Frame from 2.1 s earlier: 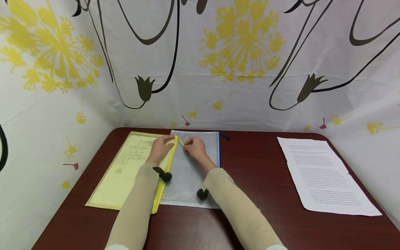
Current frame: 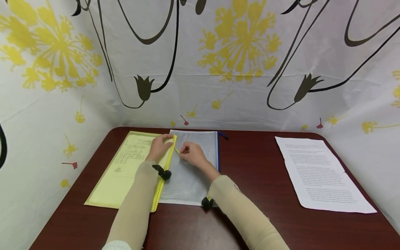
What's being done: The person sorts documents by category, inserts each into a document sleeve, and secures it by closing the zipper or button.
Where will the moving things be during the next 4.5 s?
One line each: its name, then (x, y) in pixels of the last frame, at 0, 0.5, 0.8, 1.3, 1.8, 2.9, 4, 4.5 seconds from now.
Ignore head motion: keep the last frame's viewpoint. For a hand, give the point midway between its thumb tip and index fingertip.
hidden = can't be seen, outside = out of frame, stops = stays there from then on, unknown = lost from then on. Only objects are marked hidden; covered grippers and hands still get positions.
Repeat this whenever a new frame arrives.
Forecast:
right hand: (184, 155) (185, 155) (188, 152) (188, 158) (189, 159) (187, 169) (186, 175) (184, 180)

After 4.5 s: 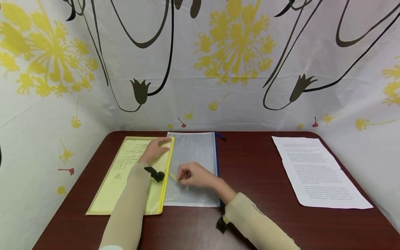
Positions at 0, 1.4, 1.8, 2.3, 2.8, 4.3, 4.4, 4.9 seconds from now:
right hand: (183, 183) (180, 208) (176, 227) (177, 225) (179, 219) (189, 209) (190, 209) (196, 204)

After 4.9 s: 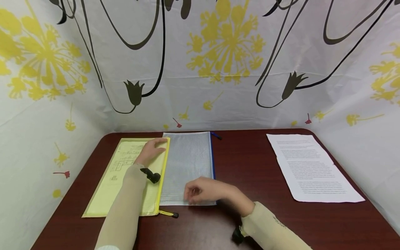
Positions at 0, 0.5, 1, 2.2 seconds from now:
right hand: (192, 202) (206, 190) (221, 181) (266, 165)

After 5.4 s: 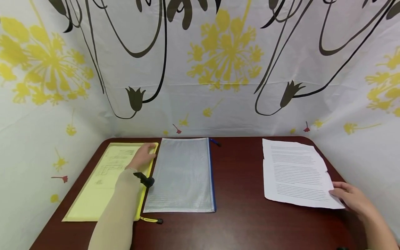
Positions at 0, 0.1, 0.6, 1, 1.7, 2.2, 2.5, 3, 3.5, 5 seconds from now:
white printed text document: hidden (297, 172) (294, 174) (293, 173) (290, 174) (290, 174) (290, 175) (290, 175) (289, 175) (271, 169)
left hand: (159, 150) (158, 150) (159, 150) (161, 144) (177, 141) (193, 148) (199, 154) (211, 164) (215, 172) (209, 171)

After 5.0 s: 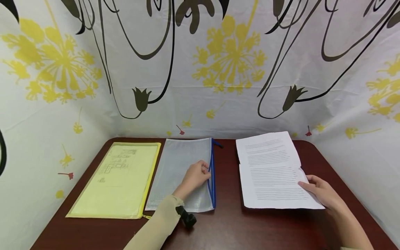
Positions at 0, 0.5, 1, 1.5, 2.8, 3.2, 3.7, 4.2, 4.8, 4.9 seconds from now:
white printed text document: (273, 171) (260, 171) (251, 172) (241, 170) (233, 173) (231, 172) (222, 172) (212, 174) (204, 175) (202, 175)
right hand: (303, 181) (289, 179) (278, 176) (269, 173) (259, 167) (259, 165) (250, 164) (239, 165) (231, 165) (230, 165)

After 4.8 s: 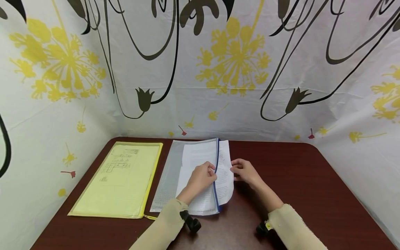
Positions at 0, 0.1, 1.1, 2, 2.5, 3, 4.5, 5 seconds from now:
white printed text document: (206, 176) (204, 176) (193, 176) stops
left hand: (218, 173) (218, 173) (220, 172) (221, 174) (218, 168) (219, 158) (220, 149) (220, 149)
right hand: (233, 166) (232, 166) (222, 169) (223, 171) (225, 170) (231, 163) (234, 150) (231, 149)

